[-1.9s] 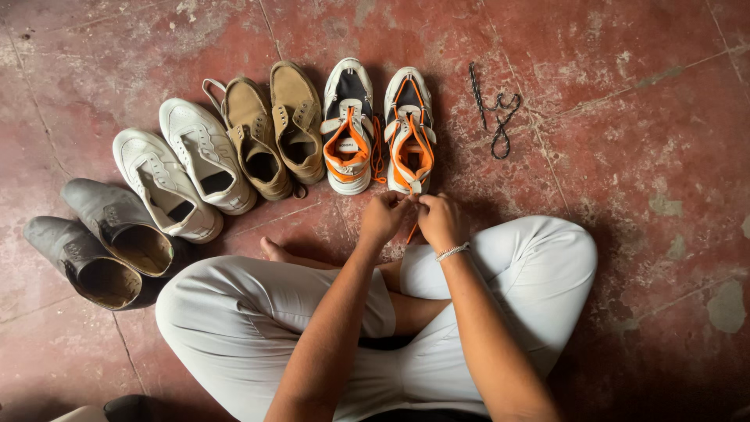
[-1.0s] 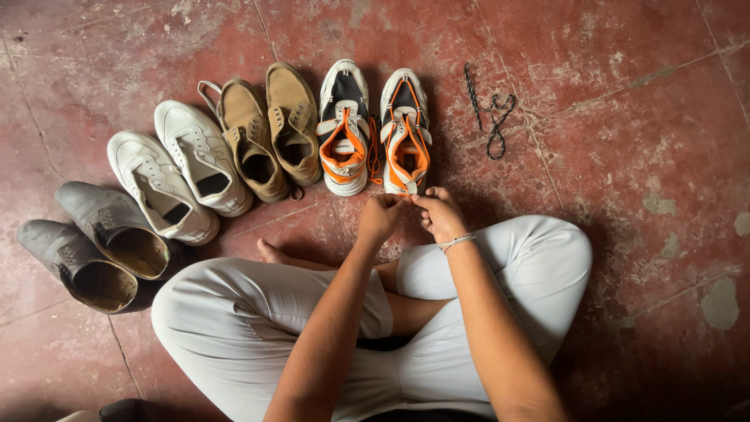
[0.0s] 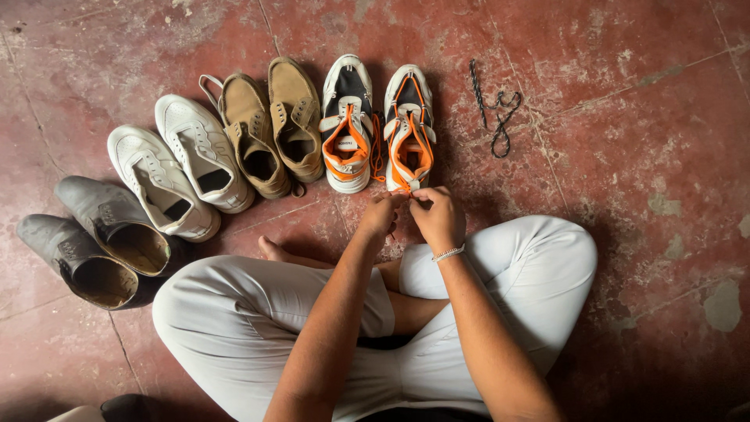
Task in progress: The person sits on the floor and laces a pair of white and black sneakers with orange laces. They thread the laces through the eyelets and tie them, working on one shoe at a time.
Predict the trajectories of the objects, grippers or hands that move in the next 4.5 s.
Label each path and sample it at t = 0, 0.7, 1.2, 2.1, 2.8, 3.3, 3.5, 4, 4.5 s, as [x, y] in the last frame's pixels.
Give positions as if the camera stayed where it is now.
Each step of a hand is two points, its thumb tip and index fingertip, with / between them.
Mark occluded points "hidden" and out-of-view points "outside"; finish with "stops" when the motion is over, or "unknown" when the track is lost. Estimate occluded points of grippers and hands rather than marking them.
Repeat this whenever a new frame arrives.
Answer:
orange shoelace: [405, 193] [425, 186] [426, 182] [421, 180] [419, 211] [412, 205] [412, 203] [412, 198] [415, 194]
left hand: [404, 196]/[402, 201] [412, 195]/[409, 208] [408, 199]/[406, 210] [402, 200]/[392, 205] [402, 202]/[409, 189] [400, 202]/[395, 191] [399, 196]/[395, 194] [398, 199]/[392, 201] [394, 180]/[396, 195]
right hand: [412, 200]/[416, 194] [440, 187]/[442, 184] [449, 174]/[449, 167] [444, 173]/[441, 166] [428, 215]/[434, 203] [412, 205]/[417, 202] [414, 204]/[419, 203] [422, 197]/[425, 198] [428, 197]/[423, 197]

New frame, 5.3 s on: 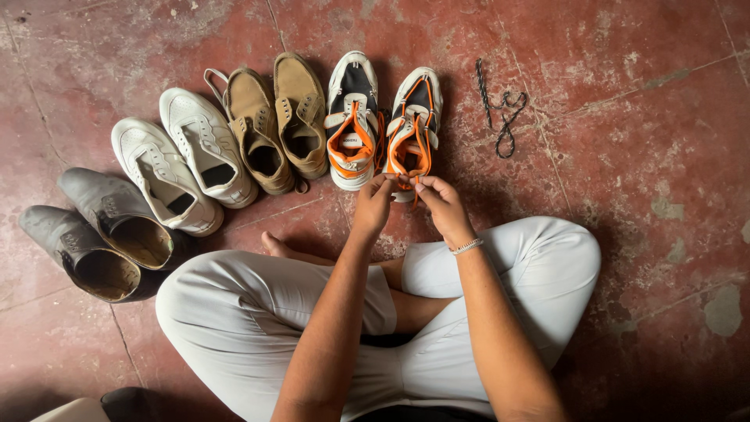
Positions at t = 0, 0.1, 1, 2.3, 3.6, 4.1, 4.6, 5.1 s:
left hand: [391, 177]/[404, 181] [392, 178]/[407, 178] [397, 181]/[394, 181] [404, 187]/[406, 183] [408, 188]/[400, 183] [398, 178]/[395, 180] [400, 181]/[395, 182] [403, 182]/[395, 183]
right hand: [421, 187]/[414, 183] [418, 187]/[412, 182] [423, 184]/[431, 178] [411, 190]/[407, 183] [409, 191]/[410, 188] [410, 193]/[412, 189] [410, 188]/[410, 182] [413, 186]/[417, 185]

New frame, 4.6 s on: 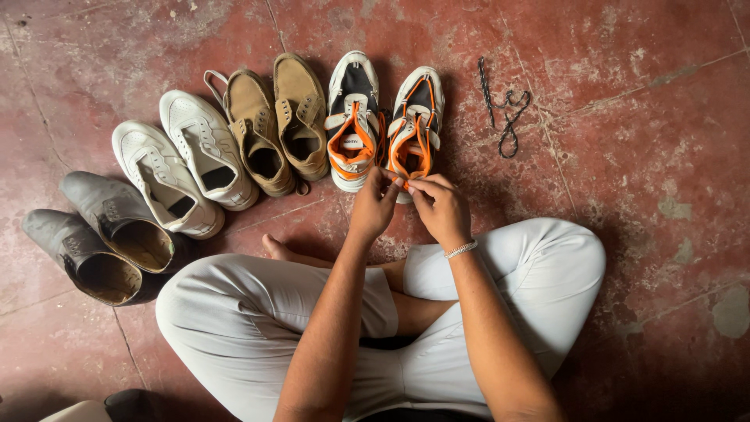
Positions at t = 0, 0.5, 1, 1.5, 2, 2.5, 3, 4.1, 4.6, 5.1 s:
orange shoelace: [404, 184] [407, 182] [410, 190] [407, 196] [411, 189] [411, 187] [411, 185] [414, 188] [422, 192] [422, 192]
left hand: [400, 180]/[395, 181] [403, 181]/[395, 181] [405, 188]/[399, 189] [397, 192]/[392, 197] [394, 177]/[390, 183] [386, 170]/[385, 176] [399, 174]/[396, 178] [405, 184]/[401, 187] [403, 166]/[387, 154] [418, 179]/[408, 164]
right hand: [410, 187]/[410, 180] [413, 185]/[417, 184] [415, 198]/[417, 197] [415, 205]/[420, 204] [424, 193]/[428, 194] [450, 189]/[446, 180] [418, 197]/[423, 189] [429, 190]/[430, 187] [430, 170]/[438, 172] [433, 165]/[437, 170]

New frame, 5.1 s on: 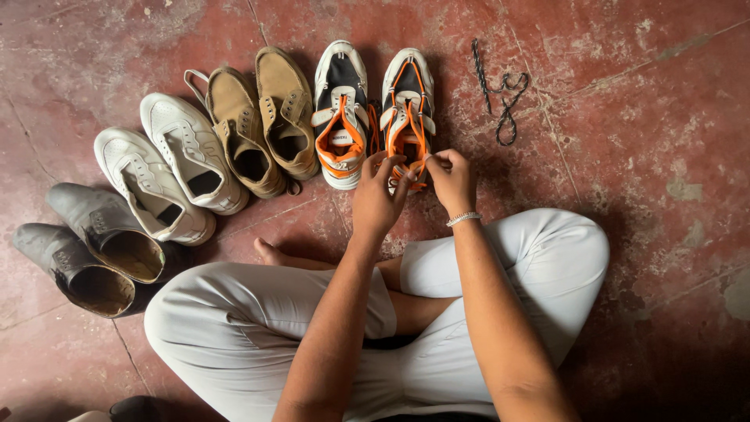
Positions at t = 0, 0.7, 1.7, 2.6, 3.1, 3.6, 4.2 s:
white, black and orange sneaker: [408, 117] [407, 134] [407, 135] [403, 152] [402, 145] stops
black shoelace: [502, 95] [502, 95] [496, 79] [487, 80] [490, 92] stops
left hand: [411, 174]/[400, 158] [414, 192]/[403, 176] [402, 163]/[386, 168] [385, 154]/[381, 149] [383, 146]/[386, 124] [392, 150]/[397, 142] [393, 144]/[394, 138]
right hand: [428, 156]/[432, 160] [421, 176]/[441, 156] [480, 110]/[489, 111] [452, 108]/[445, 110] [415, 130]/[414, 126] [417, 130]/[417, 128] [410, 129]/[409, 126]

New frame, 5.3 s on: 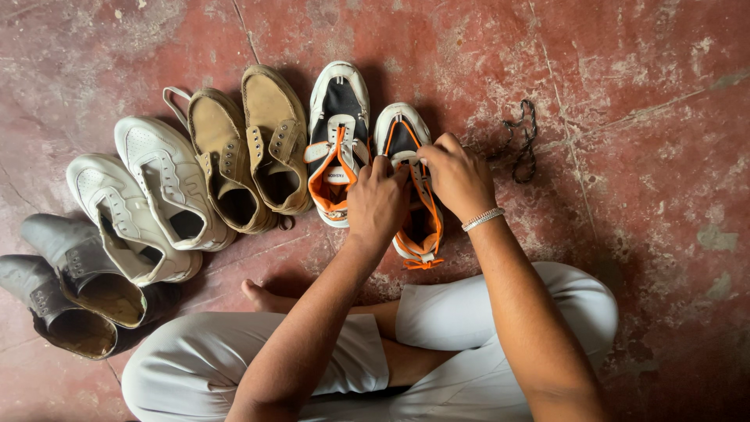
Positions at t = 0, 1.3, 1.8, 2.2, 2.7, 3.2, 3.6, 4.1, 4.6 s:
right hand: [430, 161]/[420, 152] [422, 187]/[418, 163] [432, 167]/[422, 167] [419, 199]/[424, 169] [429, 186]/[422, 167] [434, 184]/[420, 167] [424, 167]/[419, 164] stops

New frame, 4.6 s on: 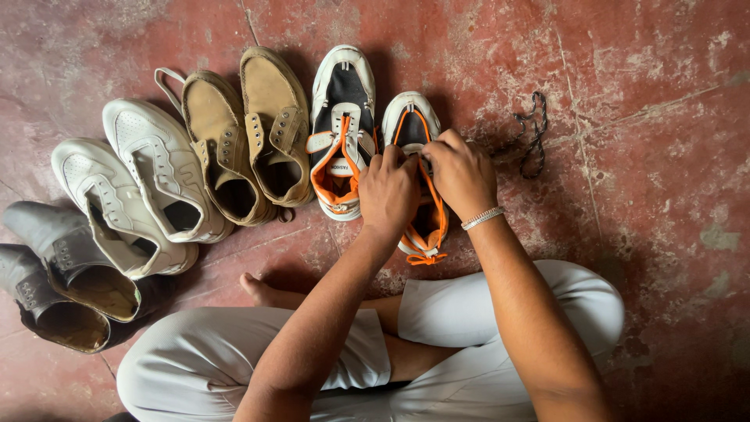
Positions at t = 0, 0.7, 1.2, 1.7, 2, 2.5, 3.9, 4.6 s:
left hand: [408, 175]/[415, 159] [415, 168]/[414, 164] [424, 178]/[415, 172] [417, 165]/[396, 152] [404, 167]/[407, 157] [400, 167]/[407, 158] [406, 168]/[409, 162] [411, 163]/[406, 160]
right hand: [432, 154]/[428, 151] [433, 183]/[446, 173] [452, 163]/[464, 158] [437, 158]/[440, 151] [438, 148]/[434, 146] [460, 143]/[451, 137] [421, 173]/[427, 166] [428, 175]/[433, 155]

